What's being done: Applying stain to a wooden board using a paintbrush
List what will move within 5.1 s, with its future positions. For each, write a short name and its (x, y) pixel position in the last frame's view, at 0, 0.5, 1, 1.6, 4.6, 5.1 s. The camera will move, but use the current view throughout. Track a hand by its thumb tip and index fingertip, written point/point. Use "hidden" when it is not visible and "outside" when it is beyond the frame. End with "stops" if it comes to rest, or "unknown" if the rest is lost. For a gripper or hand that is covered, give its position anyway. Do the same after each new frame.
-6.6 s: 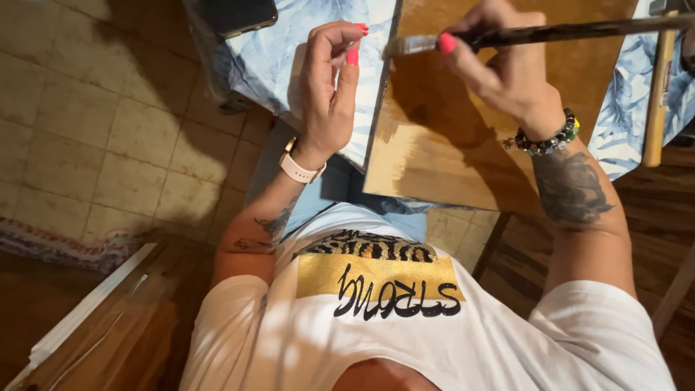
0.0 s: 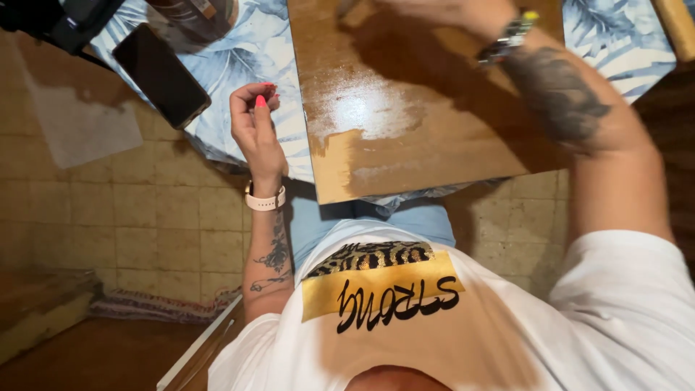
long dark-handled paintbrush: hidden hidden (411, 18) outside hidden hidden

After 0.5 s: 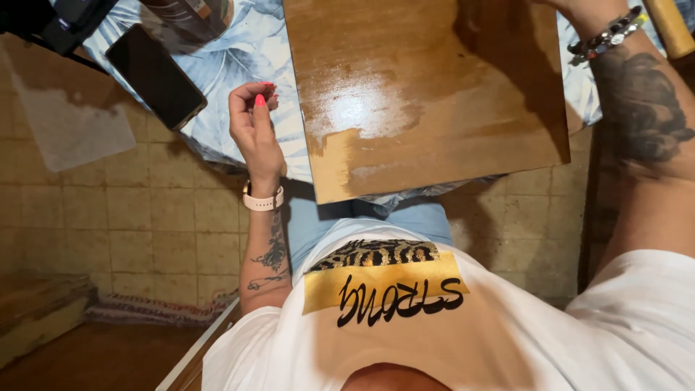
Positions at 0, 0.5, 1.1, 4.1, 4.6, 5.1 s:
long dark-handled paintbrush: hidden (407, 18) outside hidden hidden outside
left hand: (257, 97)/(262, 88) (254, 100)/(260, 91) (249, 105)/(256, 96) stops

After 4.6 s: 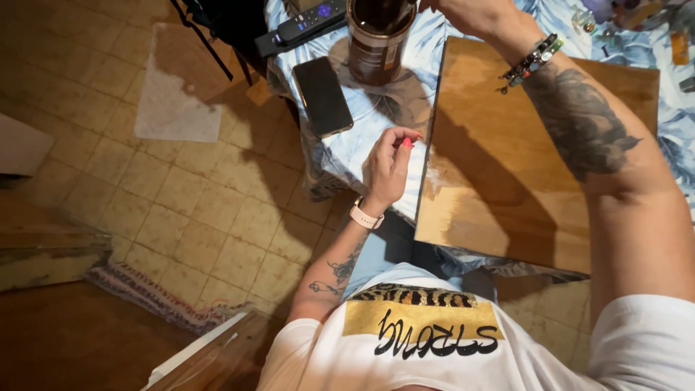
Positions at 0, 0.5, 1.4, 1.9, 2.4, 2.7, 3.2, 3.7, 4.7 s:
long dark-handled paintbrush: hidden (392, 10) (392, 17) (454, 63) (515, 108) (585, 203) (577, 210) (535, 207) (537, 210)
left hand: (405, 142)/(414, 136) (405, 143)/(414, 137) (407, 142)/(417, 136) (405, 142)/(414, 137) (385, 139)/(401, 121) (393, 142)/(414, 133) (401, 143)/(417, 140) stops

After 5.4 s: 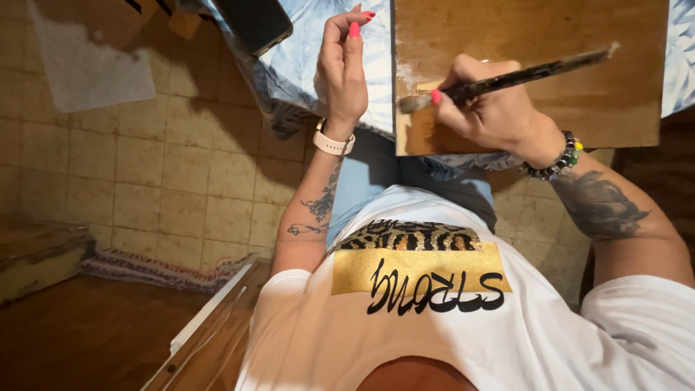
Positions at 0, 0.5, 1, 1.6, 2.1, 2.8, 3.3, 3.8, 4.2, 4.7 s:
long dark-handled paintbrush: (508, 79) (507, 79) (530, 50) (513, 52) (497, 38) (536, 39) (519, 40) (530, 41) (491, 40) (534, 37)
right hand: (433, 94)/(457, 100) (435, 93)/(456, 97) (464, 74)/(483, 82) (445, 71)/(467, 79) (471, 67)/(494, 74) (456, 61)/(474, 68) (480, 60)/(497, 72) (464, 61)/(481, 68) (449, 62)/(461, 72) (474, 49)/(494, 59)

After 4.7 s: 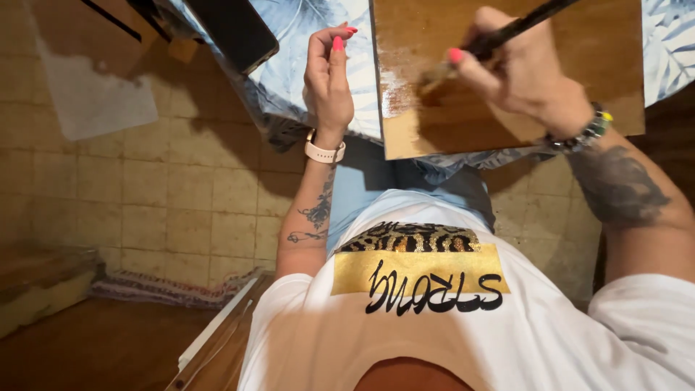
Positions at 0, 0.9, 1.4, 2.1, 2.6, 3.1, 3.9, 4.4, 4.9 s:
long dark-handled paintbrush: (504, 35) (460, 37) (468, 27) (513, 39) (573, 50) (527, 60) (579, 50) (538, 44) (522, 34)
right hand: (449, 51)/(468, 59) (408, 55)/(427, 58) (428, 45)/(445, 51) (482, 57)/(495, 61) (521, 62)/(543, 69) (474, 79)/(499, 85) (526, 66)/(554, 82) (493, 80)/(510, 74) (462, 60)/(480, 68)

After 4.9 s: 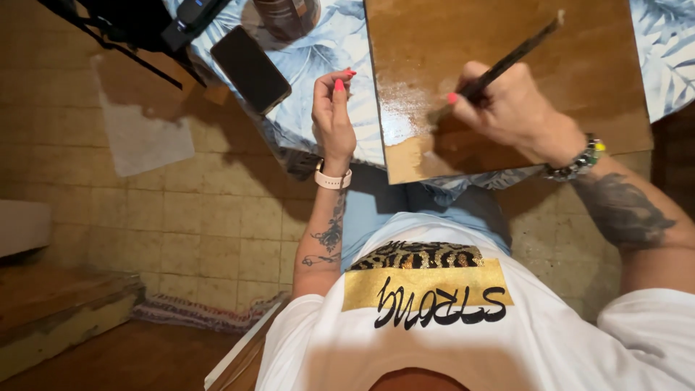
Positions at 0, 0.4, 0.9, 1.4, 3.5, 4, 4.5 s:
long dark-handled paintbrush: (500, 67) (481, 58) (495, 58) (547, 52) hidden hidden (515, 66)
left hand: (338, 84)/(347, 77) (339, 85)/(349, 78) (340, 84)/(349, 78) (343, 84)/(352, 77) (329, 71)/(342, 67) (333, 70)/(347, 66) (337, 75)/(350, 67)
right hand: (448, 94)/(466, 99) (436, 80)/(454, 83) (473, 75)/(482, 77) (525, 64)/(533, 69) outside unknown

